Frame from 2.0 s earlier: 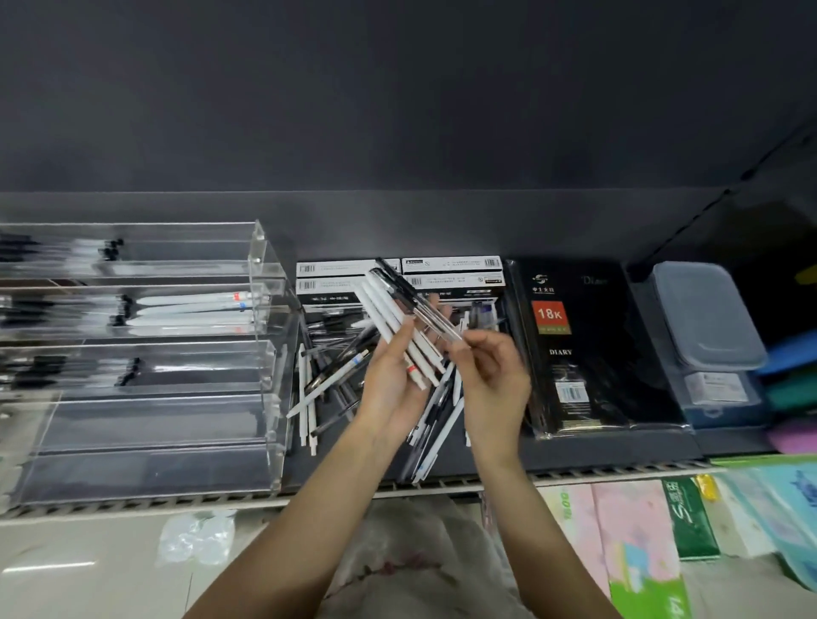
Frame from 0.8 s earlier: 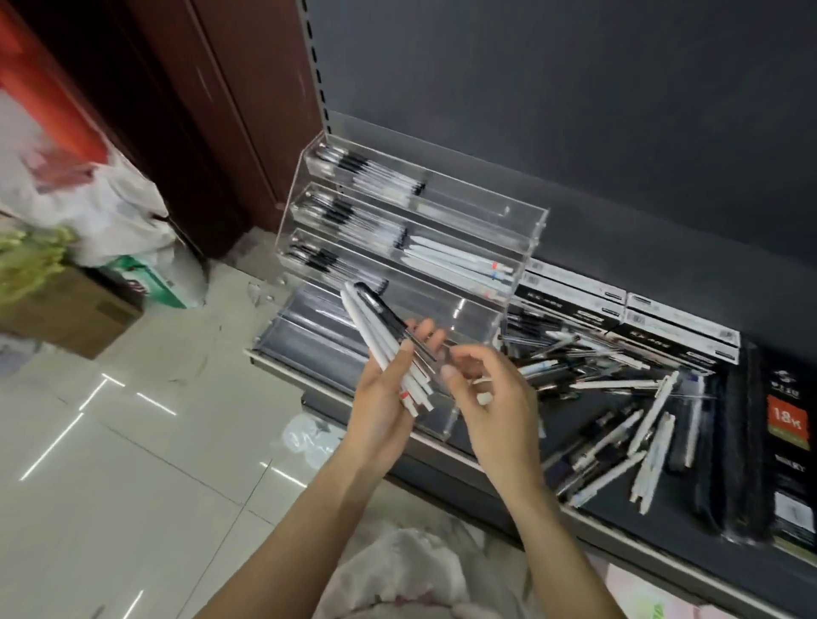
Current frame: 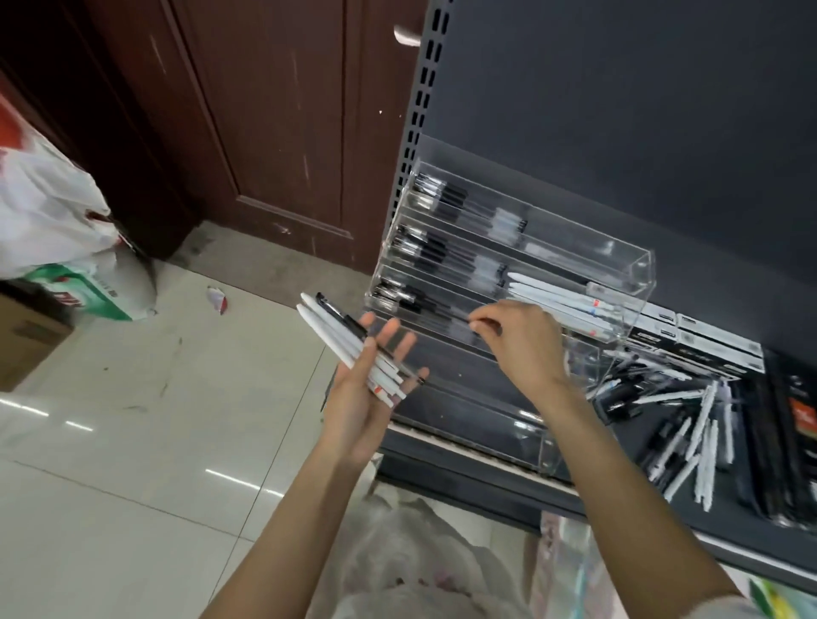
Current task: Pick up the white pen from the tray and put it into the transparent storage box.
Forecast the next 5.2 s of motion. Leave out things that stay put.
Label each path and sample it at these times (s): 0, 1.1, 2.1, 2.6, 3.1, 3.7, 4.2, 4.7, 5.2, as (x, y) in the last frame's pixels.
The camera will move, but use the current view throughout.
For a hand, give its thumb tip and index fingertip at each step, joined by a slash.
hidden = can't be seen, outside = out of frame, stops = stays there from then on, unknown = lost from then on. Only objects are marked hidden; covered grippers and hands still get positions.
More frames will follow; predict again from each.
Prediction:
clear pen with black grip: (369, 340) (434, 281) (400, 292) (401, 296) hidden hidden hidden hidden hidden
white retractable pen: (354, 337) (359, 326) (346, 325) (361, 319) (460, 309) (546, 289) (559, 291) stops
white retractable pen: (349, 352) (356, 340) (347, 339) (361, 337) (456, 333) (456, 338) (484, 337) (545, 342) (527, 361)
white retractable pen: (345, 356) (350, 345) (339, 344) (352, 340) (450, 336) (448, 336) (472, 337) (446, 351) (434, 367)
left hand: (375, 337)/(382, 313) (381, 325)/(384, 297) (368, 324)/(374, 300) (383, 321)/(389, 297) (480, 319)/(496, 301) (478, 319)/(501, 336) (508, 322)/(528, 338) (490, 338)/(483, 349) (477, 351)/(476, 367)
right hand: (471, 319)/(466, 316) (469, 308)/(465, 297) (411, 300)/(406, 300) (415, 293)/(403, 286) (493, 349)/(494, 340) (602, 335)/(598, 326) (573, 330)/(566, 328) (601, 379)/(604, 377) (598, 360)/(585, 372)

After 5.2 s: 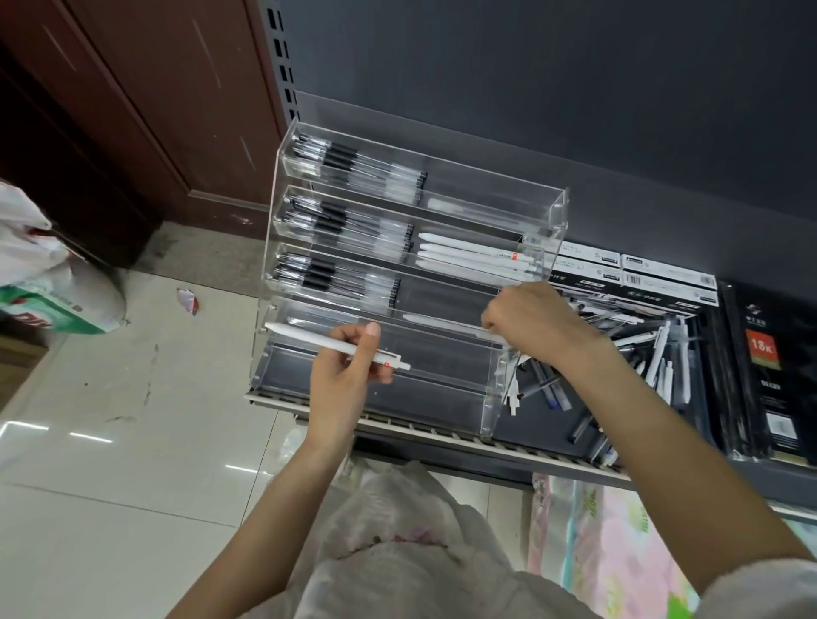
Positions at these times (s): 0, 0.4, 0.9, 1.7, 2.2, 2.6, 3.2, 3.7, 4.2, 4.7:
white retractable pen: (336, 346) (396, 327) (465, 311) (462, 320) (454, 317) stops
white retractable pen: hidden hidden hidden hidden hidden (621, 416) (621, 416) (605, 393) (621, 363) (694, 392)
white retractable pen: hidden hidden hidden hidden hidden hidden hidden (630, 373) (629, 354) (686, 393)
clear pen with black grip: hidden hidden hidden hidden hidden hidden hidden hidden (626, 375) (705, 402)
clear pen with black grip: hidden hidden hidden hidden hidden hidden hidden hidden (613, 407) (687, 444)
left hand: (374, 324)/(378, 341) (437, 318)/(442, 329) (438, 316)/(443, 295) (438, 331)/(439, 306) (483, 359)/(492, 359) (605, 438)/(605, 402) (622, 422)/(600, 381) (618, 402)/(594, 379) (642, 375)/(646, 376) (719, 413)/(730, 409)
right hand: (523, 316)/(509, 331) (444, 360)/(443, 341) (525, 329)/(511, 318) (524, 333)/(502, 319) (561, 405)/(552, 386) (641, 476)/(643, 447) (650, 431)/(657, 396) (650, 429)/(661, 388) (685, 411)/(692, 381) (726, 358)/(721, 330)

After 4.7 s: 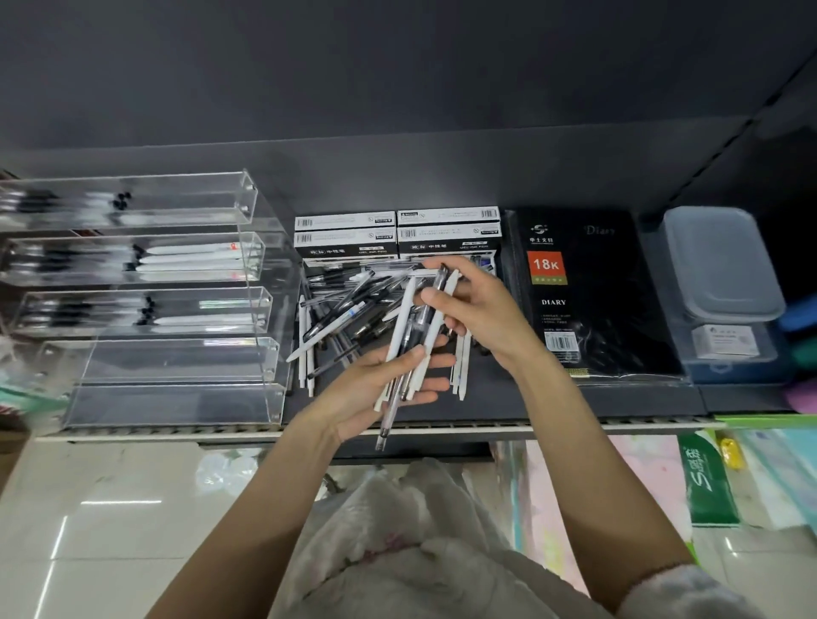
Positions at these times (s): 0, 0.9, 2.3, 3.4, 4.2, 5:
white retractable pen: (433, 332) (435, 346) (147, 333) (224, 304) (164, 312) (164, 312)
white retractable pen: (397, 337) (400, 319) (141, 340) (56, 331) (56, 337) (230, 301)
clear pen with black grip: (412, 341) (423, 333) (48, 365) outside outside outside
clear pen with black grip: (405, 360) (412, 346) (138, 367) (47, 348) (60, 365) (54, 373)
clear pen with black grip: (397, 387) (406, 371) (139, 380) (46, 360) (60, 376) (55, 387)
left hand: (424, 348)/(445, 341) (433, 333)/(448, 327) (132, 334)/(147, 315) (41, 328)/(49, 310) (48, 338)/(75, 314) (47, 351)/(54, 328)
right hand: (423, 292)/(422, 265) (441, 284)/(441, 263) (140, 344)/(167, 309) (264, 321)/(238, 321) (61, 351)/(66, 344) (258, 313)/(244, 311)

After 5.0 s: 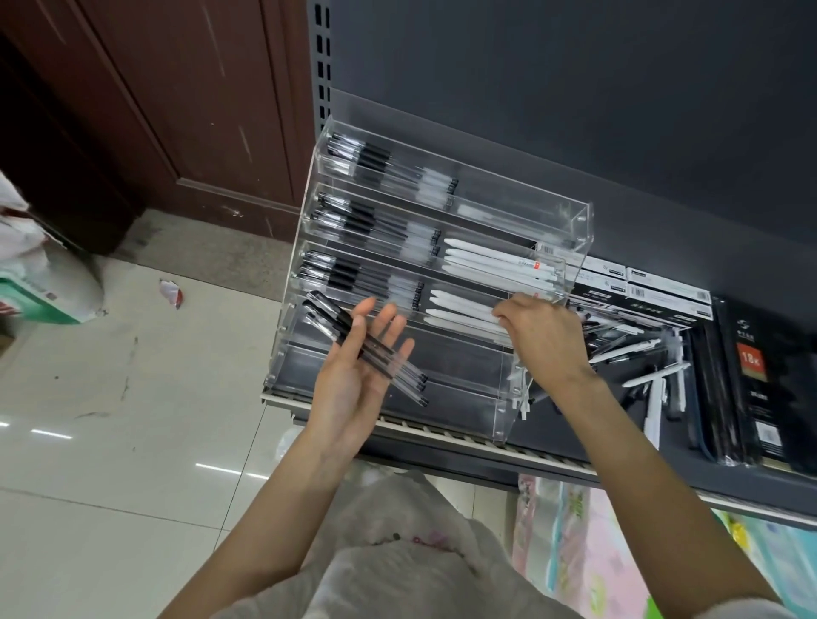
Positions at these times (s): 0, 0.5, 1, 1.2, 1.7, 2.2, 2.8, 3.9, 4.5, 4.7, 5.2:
clear pen with black grip: (368, 334) (352, 358) (349, 286) (345, 334) stops
clear pen with black grip: (365, 345) (346, 367) (260, 403) (262, 402) (267, 385) (341, 323) (339, 341) (349, 345) stops
clear pen with black grip: (365, 360) (341, 381) (253, 417) (254, 416) (259, 402) (308, 394) (286, 403) (339, 343) (345, 338) (345, 335) (362, 332)
left hand: (361, 319)/(380, 298) (343, 337)/(362, 309) (256, 371)/(259, 358) (257, 369)/(260, 355) (257, 352)/(272, 324) (285, 350)/(329, 346) (284, 368)/(308, 368) (340, 351)/(319, 332) (330, 359)/(322, 322) (331, 356)/(321, 321) (462, 368)/(464, 362)
right hand: (513, 329)/(502, 324) (370, 383)/(370, 366) (396, 306)/(388, 292) (373, 344)/(360, 327) (342, 358)/(330, 338) (394, 342)/(383, 325) (372, 341)/(356, 326) (428, 336)/(423, 330) (389, 340)/(366, 322) (398, 350)/(371, 325) (524, 391)/(514, 376)

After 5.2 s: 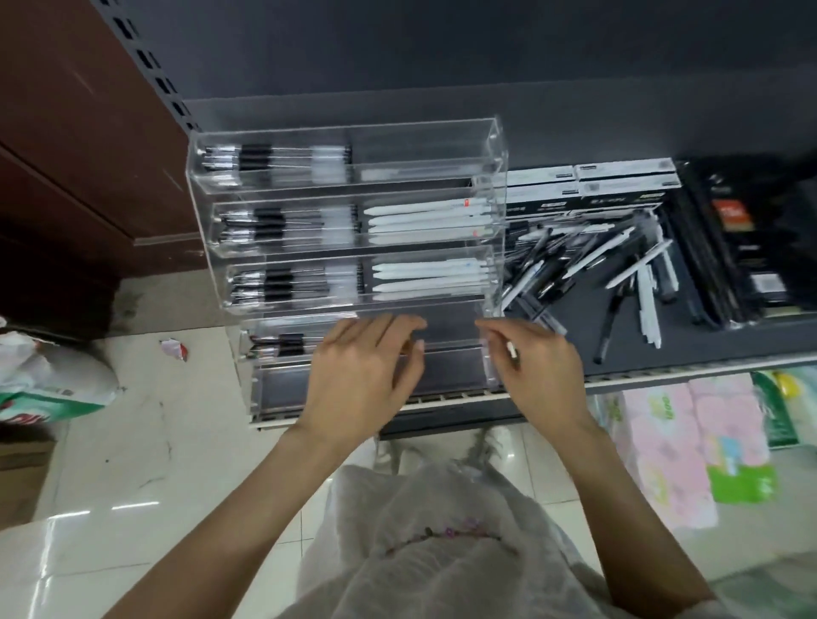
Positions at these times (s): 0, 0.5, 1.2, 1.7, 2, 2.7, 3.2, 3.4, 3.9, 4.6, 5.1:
white retractable pen: hidden hidden hidden (649, 284) (654, 296) (684, 258) (659, 241) (638, 257) (664, 294) (667, 287) (667, 251)
clear pen with black grip: hidden hidden hidden (660, 228) (667, 237) (633, 278) (633, 256) (627, 265) (672, 264) (793, 181) (649, 236)
bunch of clear pens with black grips: hidden hidden (532, 262) (668, 207) (675, 216) (623, 253) (613, 250) (612, 255) (650, 249) (653, 251) (660, 259)
left hand: (412, 337)/(417, 329) (568, 301)/(537, 263) (529, 271)/(530, 254) (682, 251)/(676, 250) (674, 259)/(689, 262) (637, 269)/(656, 268) (635, 246)/(649, 230) (634, 255)/(646, 242) (679, 278)/(670, 279) (673, 270)/(696, 259) (669, 243)/(689, 233)
right hand: (493, 334)/(479, 323) (637, 349)/(638, 312) (628, 336)/(628, 300) (691, 222)/(685, 196) (677, 243)/(675, 201) (732, 212)/(731, 199) (687, 280)/(695, 281) (662, 300)/(663, 304) (688, 199)/(678, 209) (811, 215)/(816, 218) (705, 300)/(703, 310)

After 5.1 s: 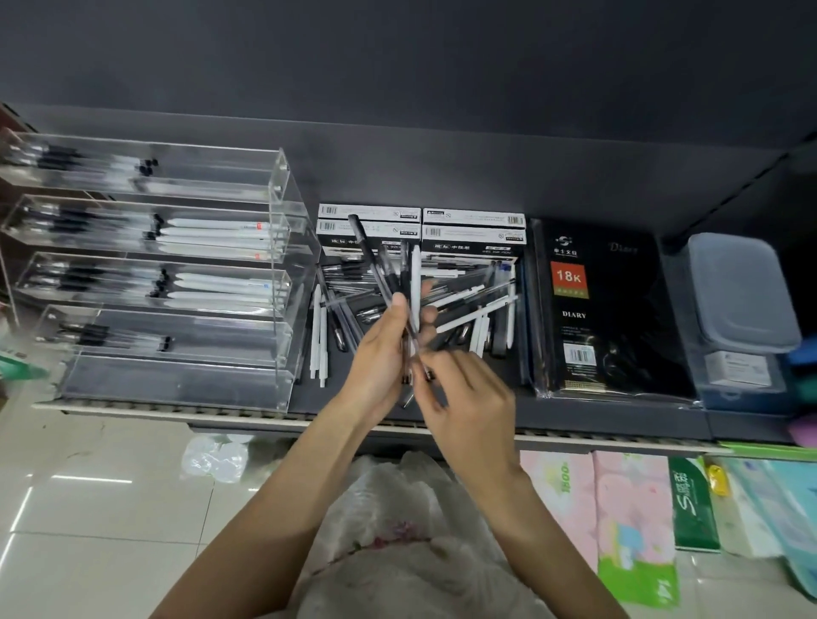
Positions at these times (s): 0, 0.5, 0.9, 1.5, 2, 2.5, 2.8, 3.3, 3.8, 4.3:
white retractable pen: (415, 300) (437, 364) (354, 404) (33, 369) (86, 313) (227, 281) (231, 280) (223, 282) stops
clear pen with black grip: (380, 281) (425, 335) (340, 365) outside (10, 359) (46, 332) (57, 328) (19, 337) (118, 322) (106, 324)
bunch of clear pens with black grips: (401, 306) (421, 347) (324, 373) outside (3, 373) (36, 343) (47, 338) (13, 358) outside outside
left hand: (405, 291)/(440, 285) (436, 357)/(461, 354) (356, 385)/(376, 377) (5, 363)/(12, 340) (16, 352)/(28, 333) (57, 322)/(56, 312) (70, 320)/(67, 306) (20, 329)/(44, 302) outside outside
right hand: (422, 354)/(427, 364) (435, 263)/(436, 225) (314, 299)/(298, 299) (16, 364)/(29, 347) (86, 337)/(84, 332) (238, 289)/(240, 292) (240, 279)/(243, 285) (26, 354)/(34, 338) (152, 341)/(137, 330) (138, 338)/(123, 329)

